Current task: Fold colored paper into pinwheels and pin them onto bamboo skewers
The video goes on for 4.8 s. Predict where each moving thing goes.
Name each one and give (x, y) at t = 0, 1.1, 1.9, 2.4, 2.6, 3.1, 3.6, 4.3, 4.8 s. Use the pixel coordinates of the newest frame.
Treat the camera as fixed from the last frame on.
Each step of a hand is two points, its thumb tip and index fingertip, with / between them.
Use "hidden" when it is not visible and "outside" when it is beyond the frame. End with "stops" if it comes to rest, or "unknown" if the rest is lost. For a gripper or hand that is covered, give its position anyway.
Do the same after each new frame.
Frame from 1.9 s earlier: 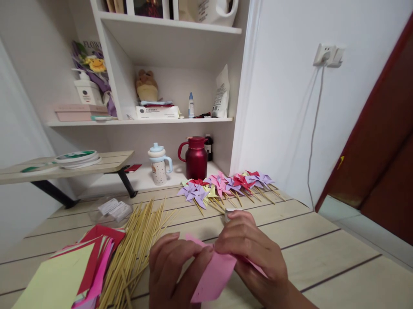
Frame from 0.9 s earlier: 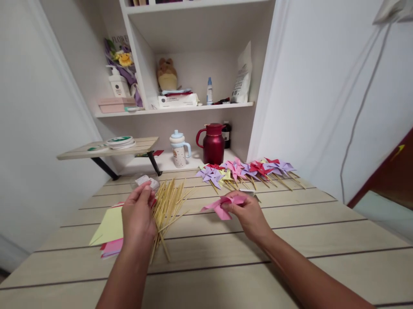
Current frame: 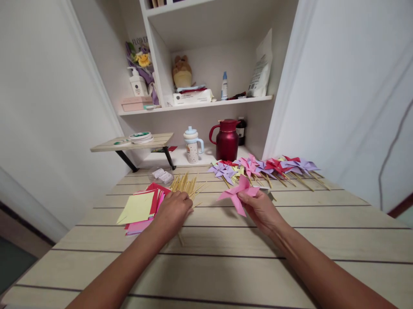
pink paper pinwheel: (239, 193) (239, 194) (241, 190) (240, 192) (239, 192) (241, 189) (252, 180) (255, 178) (252, 180)
pile of bamboo skewers: (181, 197) (181, 198) (180, 194) (175, 200) (178, 207) (180, 206) (183, 186) (175, 204) (175, 204)
left hand: (190, 209)/(190, 211) (188, 200)/(187, 205) (197, 196)/(195, 198) (196, 204)/(197, 205) (188, 185)/(189, 188) (198, 177)/(195, 173) (200, 175)/(197, 170) (206, 161)/(204, 158) (214, 174)/(213, 168)
right hand: (237, 193)/(238, 194) (238, 193)/(238, 193) (241, 190)/(239, 189) (239, 192)/(240, 192) (240, 192)/(239, 192) (241, 189)/(240, 189) (252, 179)/(249, 179) (254, 177)/(252, 177) (252, 182)/(250, 181)

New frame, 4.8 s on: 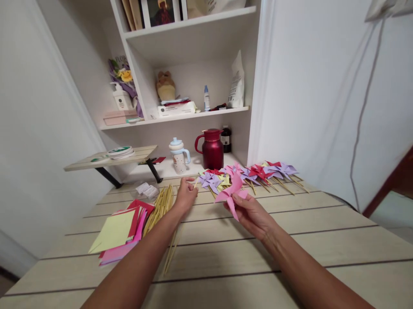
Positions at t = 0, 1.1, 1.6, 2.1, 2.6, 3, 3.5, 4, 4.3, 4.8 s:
pink paper pinwheel: (232, 192) (233, 196) (232, 197) (232, 197) (227, 202) (226, 203) (216, 206) (232, 197) (230, 201) (228, 204)
bamboo skewer: hidden (207, 236) (202, 222) (202, 214) (197, 212) (186, 207) (185, 200) (193, 216) (173, 239) (173, 239)
pile of bamboo skewers: (160, 212) (160, 212) (160, 212) (160, 212) (160, 212) (160, 212) (160, 212) (160, 212) (156, 229) (162, 218)
left hand: (199, 186)/(197, 180) (187, 232)/(183, 236) (204, 228)/(201, 222) (196, 217)/(201, 219) (193, 215)/(197, 215) (185, 200)/(190, 199) (185, 199)/(189, 199) (184, 213)/(194, 217) (156, 218)/(173, 207) (150, 227)/(149, 229)
right hand: (231, 194)/(231, 193) (233, 201)/(231, 199) (231, 201)/(231, 200) (231, 199)/(231, 199) (226, 203)/(227, 202) (226, 204)/(226, 202) (216, 207)/(215, 205) (230, 200)/(230, 198) (227, 204)/(226, 202) (226, 205)/(225, 206)

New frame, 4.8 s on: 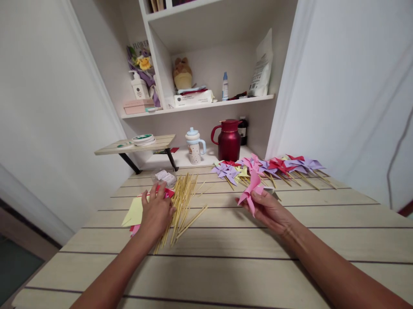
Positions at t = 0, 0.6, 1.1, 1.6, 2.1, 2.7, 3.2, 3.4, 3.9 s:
pink paper pinwheel: (251, 191) (248, 194) (246, 197) (250, 195) (252, 197) (251, 196) (258, 198) (260, 198) (257, 202)
bamboo skewer: hidden (152, 194) (186, 195) (223, 186) (221, 194) (224, 190) (227, 191) (231, 192) (236, 195)
left hand: (172, 208)/(171, 210) (171, 210)/(174, 210) (191, 184)/(192, 191) (228, 184)/(227, 183) (225, 187)/(228, 191) (228, 189)/(227, 187) (231, 190)/(234, 189) (234, 191)/(238, 191) (237, 201)/(234, 191)
right hand: (250, 193)/(247, 194) (247, 196)/(247, 194) (247, 198)/(245, 196) (251, 193)/(252, 193) (252, 192)/(254, 194) (259, 193)/(251, 191) (260, 191)/(256, 191) (260, 191)/(257, 191) (262, 194)/(254, 193)

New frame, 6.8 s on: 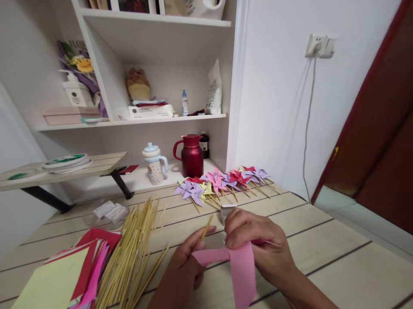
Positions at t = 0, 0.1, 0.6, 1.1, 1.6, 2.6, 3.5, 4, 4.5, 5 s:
pink paper pinwheel: (236, 260) (237, 260) (231, 259) (233, 257) (220, 232) (204, 237) stops
bamboo skewer: hidden (197, 235) (198, 233) (212, 238) (171, 232) (177, 236) stops
right hand: (232, 242)/(230, 250) (232, 243)/(230, 251) (227, 240)/(224, 249) (227, 239)/(224, 247) (219, 233)/(220, 225) (206, 233)/(205, 229) (204, 235)/(205, 233) (205, 231)/(209, 234) (207, 227)/(210, 233) (207, 227)/(210, 235)

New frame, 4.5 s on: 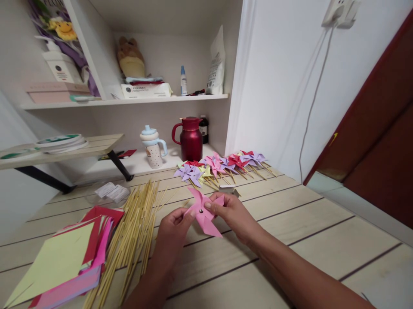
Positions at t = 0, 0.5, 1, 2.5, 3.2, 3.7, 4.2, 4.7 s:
pink paper pinwheel: (203, 211) (202, 211) (200, 210) (230, 220) (215, 204) (223, 190) (228, 185) (225, 189)
bamboo skewer: (177, 212) (177, 212) (177, 212) (177, 212) (184, 210) (210, 242) (205, 227) (202, 220)
left hand: (197, 210)/(200, 212) (196, 213)/(196, 215) (194, 211)/(194, 214) (158, 203)/(165, 194) (174, 215)/(178, 217) (195, 222)/(203, 217) (196, 229)/(198, 236) (195, 223)/(196, 226)
right hand: (205, 204)/(208, 209) (205, 203)/(208, 210) (204, 205)/(208, 208) (227, 210)/(223, 211) (216, 201)/(218, 198) (221, 188)/(225, 186) (227, 184)/(230, 181) (224, 188)/(225, 184)

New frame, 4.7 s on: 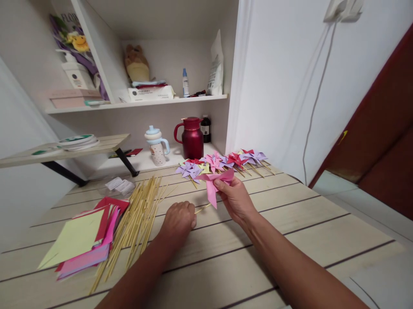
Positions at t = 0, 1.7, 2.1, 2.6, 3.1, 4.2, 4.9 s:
pink paper pinwheel: (215, 183) (213, 205) (218, 203) stops
bamboo skewer: (197, 212) (200, 197) (201, 195) (199, 195) (197, 195) (191, 194) (202, 196)
left hand: (191, 214)/(192, 217) (193, 204)/(201, 201) (191, 206)/(199, 203) unknown
right hand: (214, 182)/(216, 179) (214, 197)/(209, 196) (215, 195)/(213, 194) (217, 195)/(215, 194) stops

